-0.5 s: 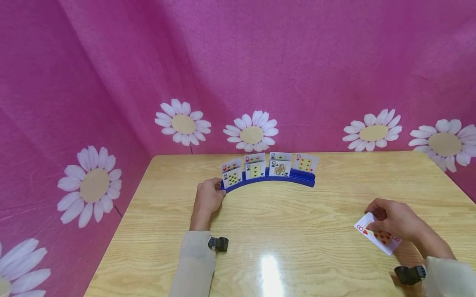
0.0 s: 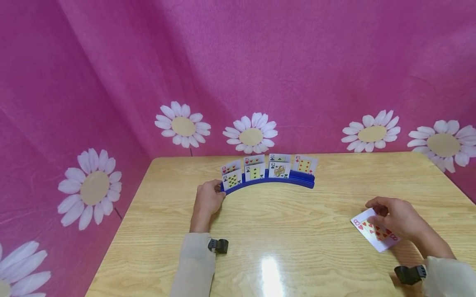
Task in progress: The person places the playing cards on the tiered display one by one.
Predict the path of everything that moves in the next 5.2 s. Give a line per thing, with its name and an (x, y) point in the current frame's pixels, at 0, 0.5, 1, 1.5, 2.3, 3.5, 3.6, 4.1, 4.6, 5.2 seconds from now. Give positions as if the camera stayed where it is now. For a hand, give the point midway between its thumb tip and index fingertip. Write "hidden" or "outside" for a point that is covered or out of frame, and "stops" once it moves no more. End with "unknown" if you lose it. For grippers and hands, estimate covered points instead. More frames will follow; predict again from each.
eight of hearts playing card: (376, 230) (369, 223) (362, 215) (356, 204) (349, 198) (332, 183) (331, 182) (321, 178) (315, 175) (310, 174)
right hand: (364, 211) (366, 205) (366, 201) (364, 196) (358, 190) (340, 178) (338, 177) (330, 173) (324, 171) (319, 170)

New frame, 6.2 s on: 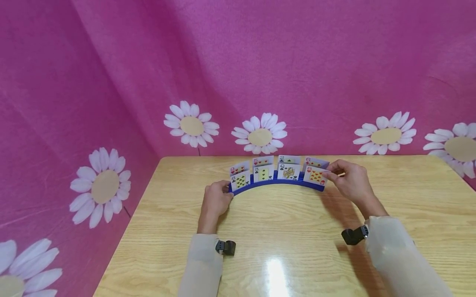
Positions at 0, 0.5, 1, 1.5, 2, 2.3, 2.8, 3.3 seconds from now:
right hand: (325, 172) (325, 173) (323, 174) (323, 175) (326, 176) (326, 176) (334, 176) (337, 179)

